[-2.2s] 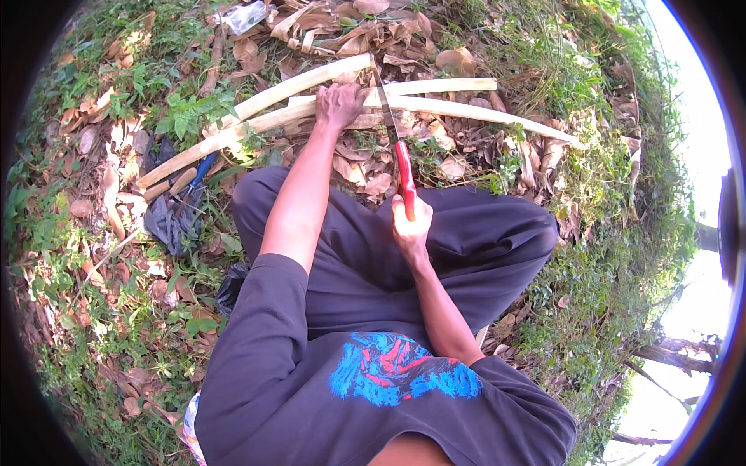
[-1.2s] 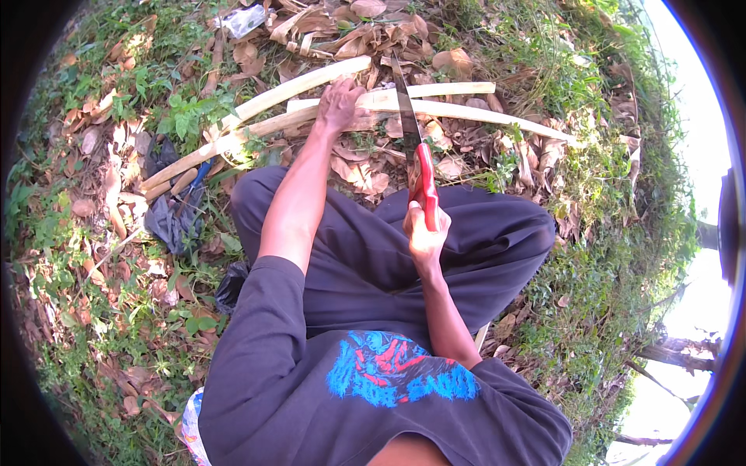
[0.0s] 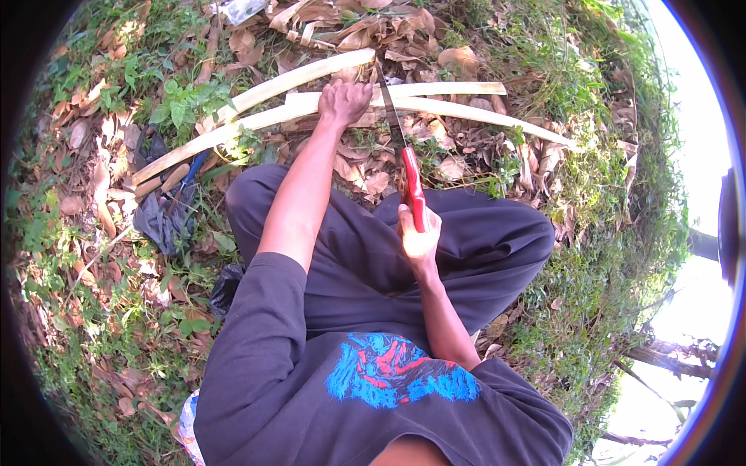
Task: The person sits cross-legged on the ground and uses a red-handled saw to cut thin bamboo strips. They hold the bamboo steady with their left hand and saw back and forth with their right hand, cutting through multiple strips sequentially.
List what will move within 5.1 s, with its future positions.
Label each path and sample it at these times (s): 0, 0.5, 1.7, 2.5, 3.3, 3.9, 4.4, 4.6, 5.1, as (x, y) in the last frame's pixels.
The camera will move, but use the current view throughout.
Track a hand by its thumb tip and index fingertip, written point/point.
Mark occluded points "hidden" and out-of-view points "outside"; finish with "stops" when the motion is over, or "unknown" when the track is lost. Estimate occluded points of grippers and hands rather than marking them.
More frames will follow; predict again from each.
red-handled saw: (406, 151) (409, 146) (404, 158) (416, 169) (401, 145) (411, 168) (419, 170) (408, 133) (405, 134)
left hand: (368, 89)/(356, 95) (368, 87)/(353, 101) (355, 85)/(341, 94) (352, 86)/(339, 96) (354, 86)/(340, 95) (361, 89)/(347, 101) (365, 87)/(353, 104) stops
right hand: (401, 208)/(406, 221) (409, 202)/(412, 213) (390, 225)/(396, 231) (412, 225)/(416, 230) (395, 204)/(398, 211) (409, 221)/(410, 227) (421, 218)/(418, 232) (408, 184)/(406, 200) (405, 192)/(405, 207)

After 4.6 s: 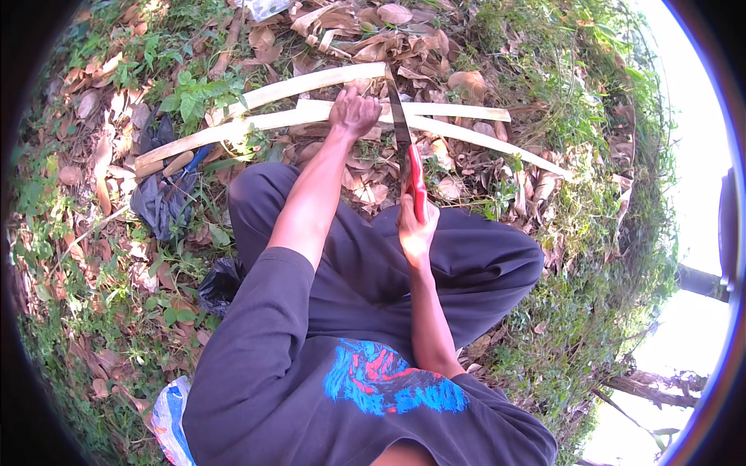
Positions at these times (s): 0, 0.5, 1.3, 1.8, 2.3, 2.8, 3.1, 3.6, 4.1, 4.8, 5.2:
red-handled saw: (411, 149) (409, 150) (419, 201) (409, 200) (410, 184) (413, 188) (404, 145) (404, 158) (398, 166) (418, 174) (419, 152)
long bamboo strip: (317, 114) (320, 112) (319, 113) (317, 112) (316, 113) (318, 114) (314, 113) (316, 114) (326, 108) stops
left hand: (375, 100)/(363, 114) (376, 101)/(364, 116) (374, 101)/(363, 118) (374, 99)/(363, 116) (373, 101)/(362, 117) (372, 100)/(361, 115) (374, 100)/(362, 116) (374, 100)/(362, 114) (367, 96)/(354, 107) (364, 97)/(351, 101) (361, 98)/(348, 102)
right hand: (407, 199)/(403, 214) (403, 206)/(402, 221) (415, 248)/(409, 264) (401, 244)/(400, 255) (400, 234)/(396, 246) (403, 234)/(401, 248) (401, 196)/(402, 213) (399, 212)/(401, 229) (386, 227)/(390, 234) (397, 227)/(397, 225) (413, 204)/(411, 217)

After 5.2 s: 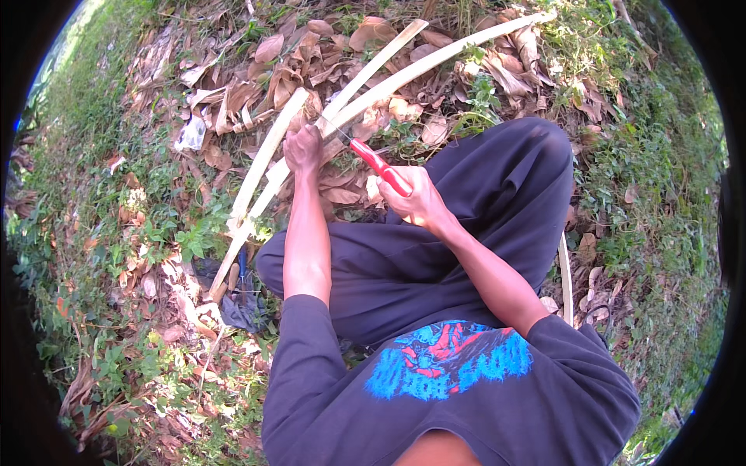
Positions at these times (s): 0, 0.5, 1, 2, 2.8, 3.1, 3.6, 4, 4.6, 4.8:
red-handled saw: (353, 143) (343, 141) (343, 141) (339, 140) (345, 142) (364, 163) (360, 161) (345, 141) (369, 158) (367, 156)
left hand: (310, 127)/(308, 136) (311, 127)/(309, 137) (310, 126)/(309, 139) (310, 128)/(309, 138) (309, 132)/(304, 139) (311, 128)/(308, 135) (312, 132)/(308, 132) (312, 129)/(309, 137) (285, 127)/(282, 126) (268, 155)/(258, 145)
right hand: (385, 186)/(395, 196) (374, 191)/(381, 196) (373, 188)/(380, 191) (364, 186)/(371, 187) (372, 186)/(378, 189) (387, 211)/(393, 208) (383, 206)/(386, 203) (371, 185)/(378, 186) (400, 209)/(399, 208) (401, 206)/(402, 207)

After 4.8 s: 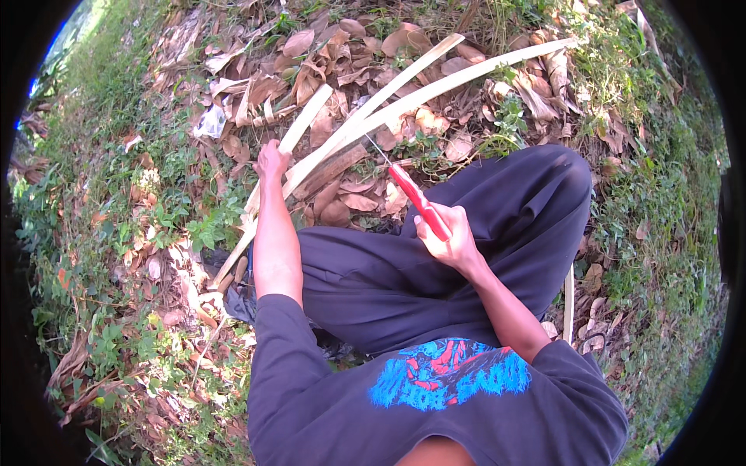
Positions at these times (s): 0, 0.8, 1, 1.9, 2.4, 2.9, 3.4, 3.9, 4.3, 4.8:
red-handled saw: (393, 168) (401, 169) (409, 166) (391, 174) (378, 160) (380, 160) (380, 159) (384, 158) (387, 168) (399, 172)
short bamboo strip: (280, 151) (235, 161) stops
left hand: (289, 150)/(279, 139) (323, 135)/(319, 143) (328, 135)/(328, 148) (335, 130)/(334, 146) (331, 134)/(335, 148) (332, 135)/(339, 150) (332, 134)/(336, 148) (331, 135)/(333, 147) stops
right hand: (420, 222)/(422, 223) (427, 218)/(434, 226) (432, 216)/(442, 226) (418, 216)/(430, 228) (407, 204)/(420, 217) (412, 189)/(422, 203) (412, 197)/(424, 210) (402, 199)/(410, 207) (409, 212)/(419, 219) (419, 218)/(426, 225)

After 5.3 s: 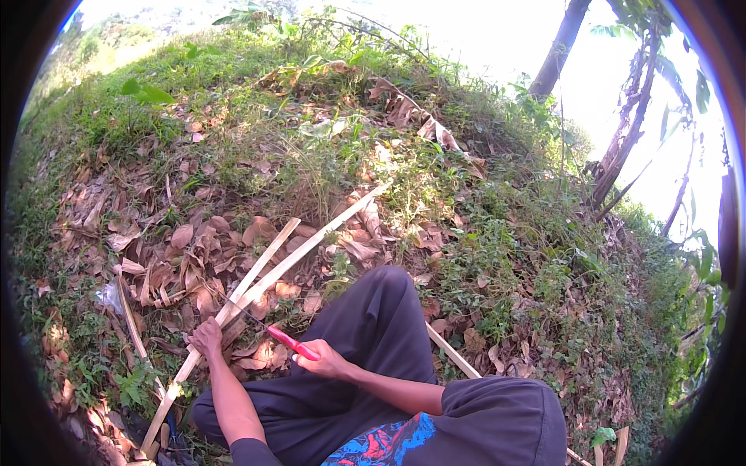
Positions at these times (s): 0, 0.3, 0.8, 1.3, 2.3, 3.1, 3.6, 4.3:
red-handled saw: (269, 330) (268, 331) (267, 329) (263, 331) (270, 322) (264, 325) (271, 329) (241, 310)
left hand: (205, 320)/(205, 330) (208, 320)/(208, 330) (191, 284)/(192, 285) (463, 396)/(455, 392) (206, 321)/(203, 330) (208, 323)/(210, 335) stops
right hand: (293, 358)/(306, 362) (295, 360)/(307, 363) (289, 358)/(300, 361) (289, 358)/(298, 361) (296, 340)/(308, 348) (292, 347)/(304, 353) (297, 351)/(312, 358) (266, 334)/(280, 341)

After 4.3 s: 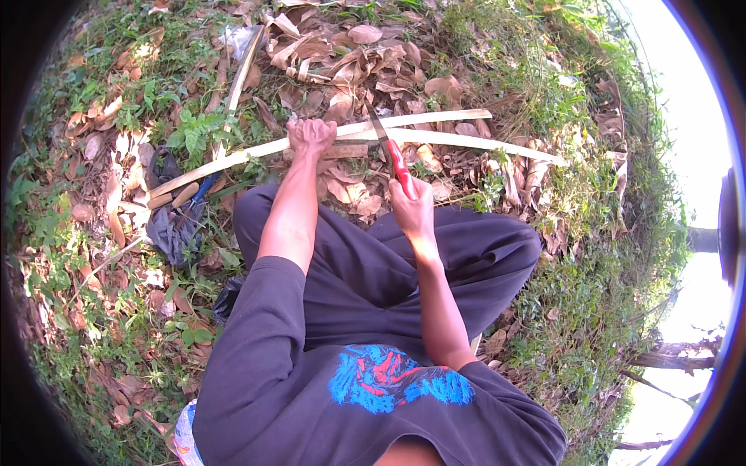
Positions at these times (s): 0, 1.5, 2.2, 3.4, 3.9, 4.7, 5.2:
red-handled saw: (390, 144) (396, 167) (396, 168) (384, 140) (385, 144) (392, 160) (387, 151)
right hand: (394, 185)/(399, 203) (395, 215)/(400, 227) (394, 212)/(400, 227) (382, 179)/(385, 194) (381, 194)/(383, 204) (390, 204)/(390, 212) (386, 195)/(388, 205)

